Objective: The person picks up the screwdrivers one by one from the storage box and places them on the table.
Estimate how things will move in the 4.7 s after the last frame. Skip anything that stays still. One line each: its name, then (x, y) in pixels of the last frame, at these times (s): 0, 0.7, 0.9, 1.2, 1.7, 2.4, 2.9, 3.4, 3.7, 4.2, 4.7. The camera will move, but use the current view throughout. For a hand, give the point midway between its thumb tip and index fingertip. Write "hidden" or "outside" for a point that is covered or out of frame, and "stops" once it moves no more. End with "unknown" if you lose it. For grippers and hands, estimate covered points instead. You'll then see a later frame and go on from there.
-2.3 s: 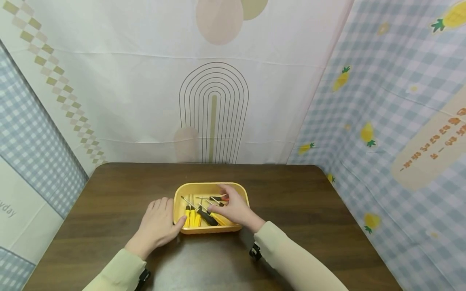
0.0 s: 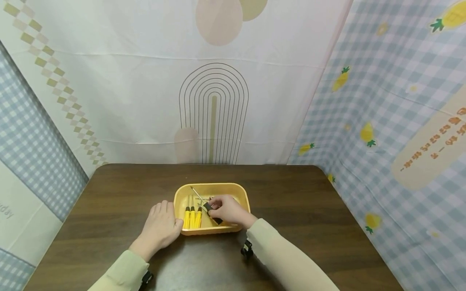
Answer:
black screwdriver with yellow accents: (208, 208) (230, 192) (241, 188) (258, 186) (267, 200) (264, 206) stops
right hand: (210, 210) (231, 193) (243, 189) (259, 187) (269, 200) (266, 207) (265, 206) (265, 208) (264, 208) (266, 206) (267, 202)

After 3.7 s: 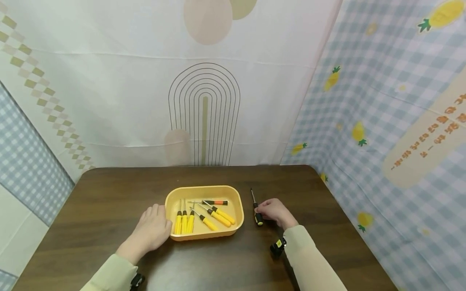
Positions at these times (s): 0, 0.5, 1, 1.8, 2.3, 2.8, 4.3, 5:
right hand: (258, 210) (259, 208) (260, 203) (232, 192) (218, 206) (214, 211) (214, 216) (213, 207)

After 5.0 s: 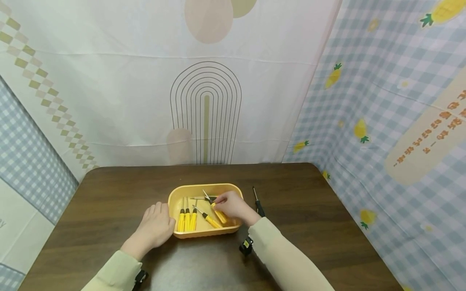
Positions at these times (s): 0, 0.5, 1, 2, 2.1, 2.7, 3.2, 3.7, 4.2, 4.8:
yellow-handled screwdriver: (215, 208) (224, 199) (250, 194) (270, 202) (270, 202) (271, 205) (267, 205) (265, 205) stops
right hand: (216, 206) (226, 197) (250, 191) (272, 201) (272, 203) (272, 204) (269, 206) stops

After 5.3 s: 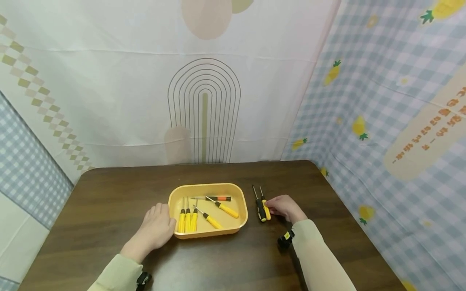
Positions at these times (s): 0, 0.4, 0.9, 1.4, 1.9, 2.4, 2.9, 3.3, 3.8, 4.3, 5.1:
yellow-handled screwdriver: (223, 207) (223, 207) (223, 207) (223, 207) (223, 207) (223, 207) (220, 210) (219, 211) (217, 210) (217, 205) (233, 193)
right hand: (267, 205) (267, 204) (268, 194) (246, 188) (224, 195) (221, 199) (218, 206) (225, 212) (219, 212) (219, 206) (234, 194)

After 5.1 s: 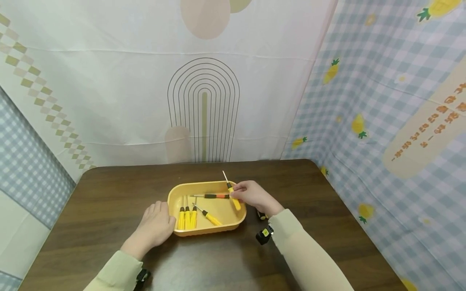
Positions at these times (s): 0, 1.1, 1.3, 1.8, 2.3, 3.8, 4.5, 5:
yellow-handled screwdriver: (232, 192) (256, 191) (258, 191) (265, 192) (270, 196) (270, 201) stops
right hand: (233, 192) (256, 190) (259, 191) (265, 192) (271, 196) (272, 202) stops

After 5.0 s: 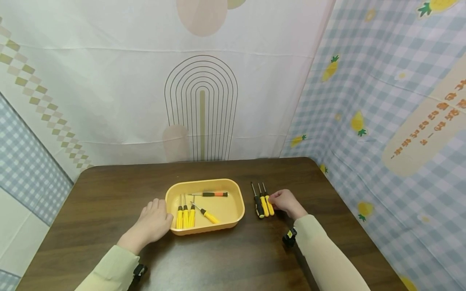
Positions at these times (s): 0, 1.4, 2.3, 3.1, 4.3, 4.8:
right hand: (271, 200) (228, 181) (210, 192) (212, 197) (211, 203) (217, 191)

